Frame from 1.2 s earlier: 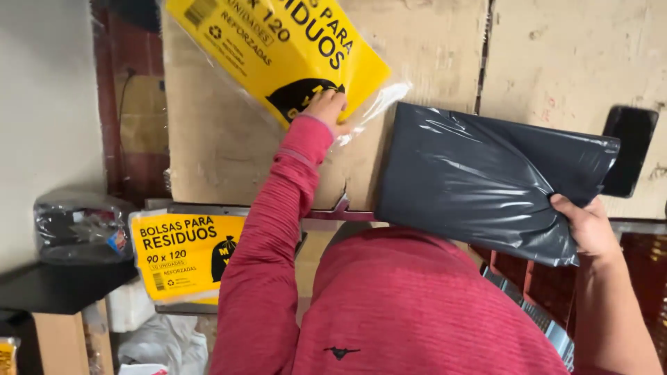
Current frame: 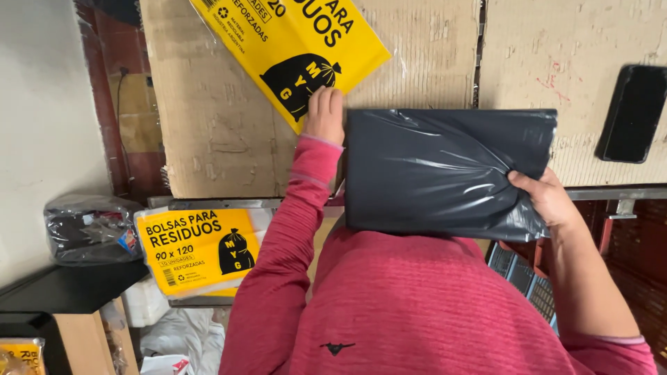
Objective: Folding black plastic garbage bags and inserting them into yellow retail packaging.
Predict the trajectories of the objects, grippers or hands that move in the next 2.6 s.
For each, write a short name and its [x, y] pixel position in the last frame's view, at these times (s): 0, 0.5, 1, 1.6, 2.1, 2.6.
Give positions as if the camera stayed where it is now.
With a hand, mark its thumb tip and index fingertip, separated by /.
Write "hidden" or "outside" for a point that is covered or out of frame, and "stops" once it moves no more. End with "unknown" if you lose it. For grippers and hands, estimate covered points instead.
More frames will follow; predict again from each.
yellow retail packaging bag: [292, 47] [300, 37] [291, 29] [359, 124] [610, 250] outside
folded black garbage bags: [448, 172] [347, 145] [339, 149] [362, 185] [559, 245] hidden
left hand: [334, 112]/[337, 95] [276, 124]/[269, 122] [273, 147]/[268, 128] [319, 234]/[329, 224] [391, 63]/[416, 67] outside
right hand: [511, 177]/[506, 163] [419, 235]/[416, 236] [387, 89]/[388, 92] [441, 196]/[443, 191] [645, 297]/outside outside

